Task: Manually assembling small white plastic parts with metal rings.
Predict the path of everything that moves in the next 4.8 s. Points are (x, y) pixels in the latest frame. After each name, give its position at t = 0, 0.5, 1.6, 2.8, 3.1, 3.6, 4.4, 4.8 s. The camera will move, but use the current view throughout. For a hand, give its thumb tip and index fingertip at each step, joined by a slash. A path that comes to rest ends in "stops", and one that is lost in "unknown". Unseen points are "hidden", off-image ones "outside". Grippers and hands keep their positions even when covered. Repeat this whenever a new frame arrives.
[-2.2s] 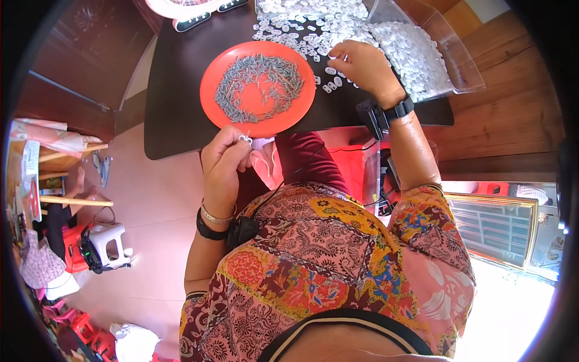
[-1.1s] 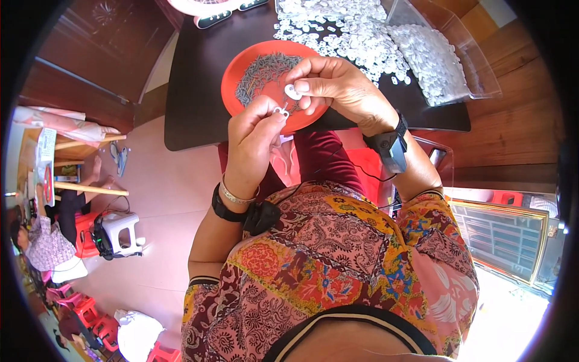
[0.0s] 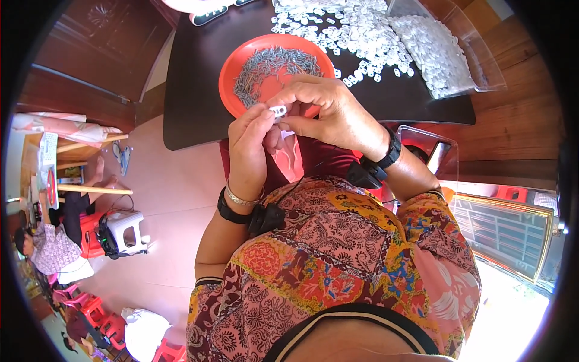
white plastic part with metal pin: (279, 114) (278, 118) (315, 94) hidden hidden hidden hidden hidden
white plastic two-hole cap: (278, 110) (277, 114) (315, 92) hidden hidden hidden hidden hidden
white plastic two-hole part: hidden hidden hidden hidden hidden (292, 109) (266, 135) (258, 134)
left hand: (269, 112)/(282, 118) (265, 113)/(281, 118) (280, 112)/(296, 124) (259, 124)/(275, 133) (259, 127)/(274, 135) (273, 126)/(285, 131) (261, 135)/(265, 145) (254, 138)/(258, 146)
right hand: (285, 120)/(277, 106) (279, 130)/(273, 108) (321, 102)/(323, 83) (339, 48)/(341, 46) (342, 52)/(343, 50) (301, 104)/(300, 104) (288, 77)/(283, 73) (286, 73)/(285, 70)

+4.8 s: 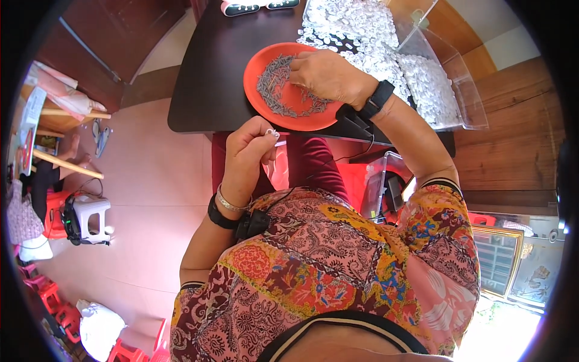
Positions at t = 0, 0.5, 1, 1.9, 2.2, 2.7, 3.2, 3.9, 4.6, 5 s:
white plastic two-hole part: (273, 134) (275, 130) (295, 116) (303, 113) (306, 112) (304, 113) (303, 117) (285, 117) (289, 120) (308, 118)
small metal pin: hidden hidden (306, 101) (311, 105) (311, 107) (308, 108) (305, 115) (287, 111) (292, 115) (311, 114)
white plastic two-hole cap: hidden hidden hidden hidden hidden hidden hidden (361, 96) (357, 90) (316, 108)
left hand: (268, 136)/(270, 145) (271, 132)/(271, 144) (291, 117)/(290, 129) unknown
right hand: (303, 83)/(302, 81) (306, 77)/(304, 72) (315, 94)/(309, 91) (317, 97)/(312, 105) (317, 100)/(312, 107) (313, 102)/(309, 109) (310, 109)/(308, 115) (363, 99)/(362, 92) (363, 90)/(358, 85) (326, 105)/(317, 97)

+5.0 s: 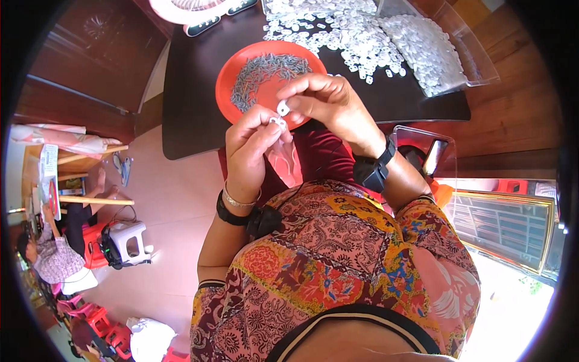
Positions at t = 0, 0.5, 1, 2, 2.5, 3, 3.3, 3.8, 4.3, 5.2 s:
white plastic two-hole cap: (283, 108) (275, 121) (279, 109) (279, 115) (276, 121) (275, 118) (273, 121) (278, 128) hidden hidden
left hand: (274, 122)/(279, 129) (264, 126)/(273, 135) (269, 126)/(269, 138) (269, 130)/(270, 143) (272, 129)/(274, 141) (269, 124)/(281, 125) (265, 122)/(281, 120) (264, 128)/(277, 139) (264, 135)/(274, 152) (191, 90)/(181, 78)
right hand: (293, 101)/(281, 97) (282, 118)/(274, 115) (285, 104)/(273, 103) (284, 111)/(276, 110) (282, 119)/(274, 117) (283, 133)/(271, 111) (280, 139)/(270, 116) (276, 141)/(275, 125) (275, 150)/(276, 135) (367, 67)/(373, 61)

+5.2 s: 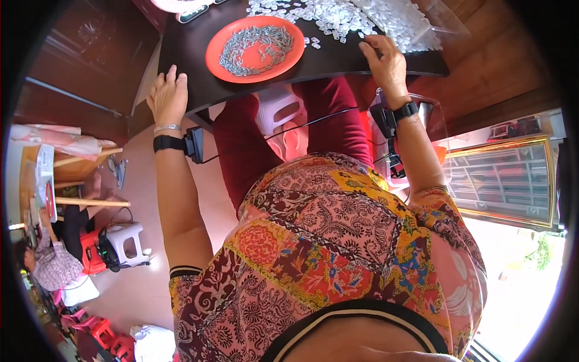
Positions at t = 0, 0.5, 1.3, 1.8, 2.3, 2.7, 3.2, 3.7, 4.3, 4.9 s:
white plastic two-hole part: hidden hidden hidden (317, 42) (292, 23) (272, 10) (252, 14) (240, 19) (201, 37) (231, 25)
left hand: (181, 77)/(171, 67) (188, 83)/(175, 72) (176, 91)/(163, 79) (178, 97)/(165, 82) (185, 98)/(172, 80) (186, 97)/(172, 81) (165, 87)/(159, 75) (243, 21)/(233, 22) (201, 39)/(204, 46) (229, 28)/(235, 36)
right hand: (362, 44)/(367, 38) (341, 49)/(348, 36) (338, 49)/(345, 37) (329, 43)/(330, 34) (322, 26)/(319, 25) (271, 7)/(269, 6) (252, 9)/(248, 8) (241, 13)/(237, 12) (255, 37)/(248, 31) (248, 7)/(247, 13)

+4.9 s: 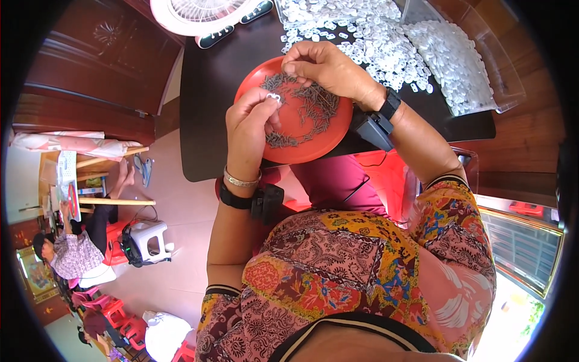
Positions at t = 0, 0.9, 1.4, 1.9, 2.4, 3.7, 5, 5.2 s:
white plastic two-hole part: (273, 97) (283, 95) (284, 94) (254, 100) (260, 105) (246, 117) (261, 125) (262, 127)
small metal pin: (284, 75) (284, 90) (284, 88) hidden hidden hidden hidden hidden
left hand: (272, 101)/(277, 108) (280, 98)/(286, 99) (280, 96)/(288, 97) (251, 102)/(261, 108) (256, 108)/(268, 113) (244, 120)/(255, 124) (257, 127)/(270, 131) (257, 130)/(269, 134)
right hand: (287, 70)/(286, 73) (279, 85)/(283, 93) (281, 81)/(279, 88) (308, 114)/(304, 110) (298, 107)/(293, 101) (311, 118)/(309, 114) (303, 105)/(296, 101) (298, 126)/(293, 121)

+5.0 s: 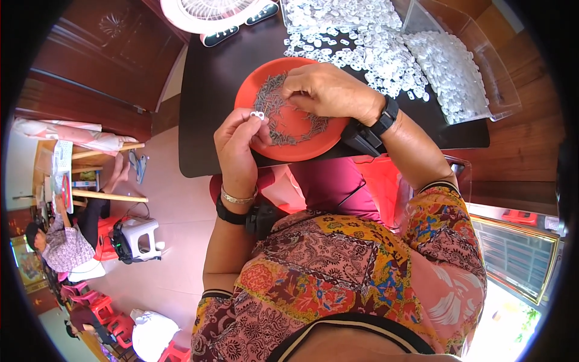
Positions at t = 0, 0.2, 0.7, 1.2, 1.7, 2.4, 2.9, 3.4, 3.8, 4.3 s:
white plastic two-hole part: (258, 115) (258, 117) (259, 119) (261, 118) (270, 101) (283, 100) (284, 103) (283, 98) (285, 100) (285, 80)
left hand: (254, 117)/(265, 121) (253, 120)/(264, 124) (255, 121)/(265, 126) (257, 121)/(269, 124) (267, 104)/(277, 109) (280, 102)/(286, 108) (282, 105)/(288, 113) (282, 102)/(287, 112) (280, 102)/(286, 112) (313, 138)/(325, 117)
right hand: (296, 101)/(290, 97) (291, 119)/(287, 115) (294, 123)/(292, 116) (295, 102)/(288, 98) (284, 79)/(286, 85) (282, 85)/(284, 95) (279, 93)/(287, 100) (282, 86)/(288, 96) (279, 91)/(286, 98) (285, 69)/(294, 79)

